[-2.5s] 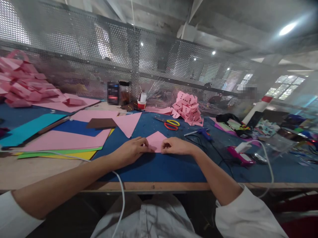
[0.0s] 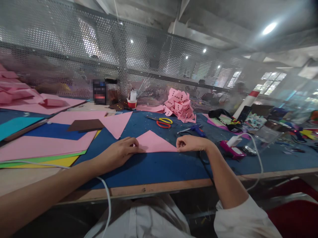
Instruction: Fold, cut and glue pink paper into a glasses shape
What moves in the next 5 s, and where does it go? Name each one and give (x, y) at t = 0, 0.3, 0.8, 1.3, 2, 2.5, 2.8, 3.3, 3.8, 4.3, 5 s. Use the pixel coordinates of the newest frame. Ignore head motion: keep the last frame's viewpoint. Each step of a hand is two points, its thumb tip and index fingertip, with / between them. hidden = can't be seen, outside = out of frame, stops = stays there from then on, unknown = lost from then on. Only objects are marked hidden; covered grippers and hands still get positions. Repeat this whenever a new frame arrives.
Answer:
left hand: (136, 150)/(146, 152) (136, 150)/(146, 152) (135, 150)/(147, 154) (137, 151)/(147, 154) (142, 153)/(146, 155) stops
right hand: (180, 151)/(179, 150) (179, 151)/(179, 150) (178, 147)/(177, 147) (159, 151)/(159, 150) (154, 150)/(155, 150) (154, 151)/(155, 150) (156, 151)/(157, 150) (162, 151)/(162, 151) (168, 151)/(167, 150) (177, 151)/(176, 150) (186, 145)/(183, 144)

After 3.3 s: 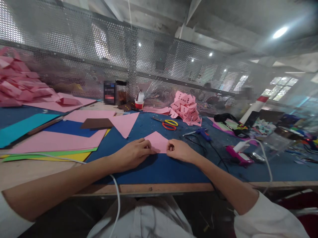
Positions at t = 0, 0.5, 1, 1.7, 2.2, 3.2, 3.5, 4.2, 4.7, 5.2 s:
left hand: (150, 153)/(156, 154) (150, 153)/(158, 153) (150, 153)/(157, 154) (149, 153)/(158, 153) (149, 151)/(153, 152) (150, 151)/(150, 151) (148, 151)/(148, 151) (142, 150)/(143, 150) (140, 150)/(141, 151) (136, 150)/(137, 150)
right hand: (168, 152)/(168, 152) (174, 153)/(173, 152) (183, 153)/(182, 153) (192, 148)/(189, 147) (158, 149)/(158, 150) stops

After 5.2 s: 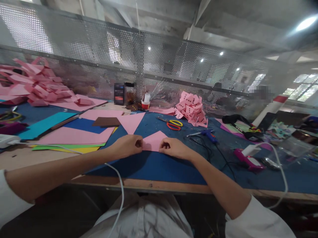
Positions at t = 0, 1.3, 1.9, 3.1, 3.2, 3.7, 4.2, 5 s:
left hand: (140, 148)/(141, 148) (129, 147)/(130, 147) (128, 147)/(129, 148) (127, 147)/(129, 146) (126, 147)/(129, 146) (122, 147)/(128, 146) (145, 150)/(147, 149) (144, 148)/(146, 150)

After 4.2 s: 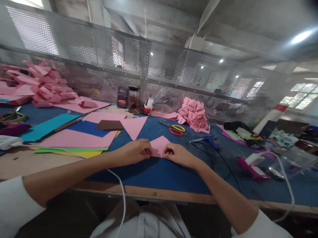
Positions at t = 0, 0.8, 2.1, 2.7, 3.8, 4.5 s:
right hand: (164, 156)/(164, 156) (162, 157)/(162, 156) (163, 156)/(164, 157) (164, 156)/(166, 156) (166, 157)/(170, 158) (174, 159)/(175, 160)

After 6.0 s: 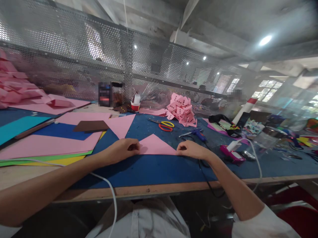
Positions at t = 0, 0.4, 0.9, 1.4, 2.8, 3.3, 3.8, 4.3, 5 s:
left hand: (140, 151)/(137, 152) (140, 150)/(137, 151) (140, 150)/(140, 151) (139, 150)/(140, 153) (140, 154)/(147, 157) (143, 157)/(153, 155) stops
right hand: (176, 154)/(178, 155) (177, 154)/(180, 155) (179, 154)/(182, 154) (180, 154)/(183, 154) (181, 154)/(182, 153) (181, 154)/(181, 153) (156, 149)/(156, 150) (154, 153)/(155, 153) (163, 155)/(163, 154)

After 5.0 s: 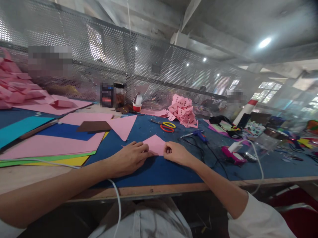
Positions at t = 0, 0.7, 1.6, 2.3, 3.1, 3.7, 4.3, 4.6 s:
left hand: (146, 158)/(154, 156) (146, 158)/(155, 155) (146, 158)/(155, 155) (146, 157)/(156, 156) (148, 152)/(149, 153) (148, 153)/(149, 154) (144, 154)/(145, 153) (143, 154)/(144, 153)
right hand: (165, 155)/(165, 154) (172, 156)/(171, 155) (183, 155)/(181, 155) (189, 153)/(187, 152) (157, 154)/(155, 154) stops

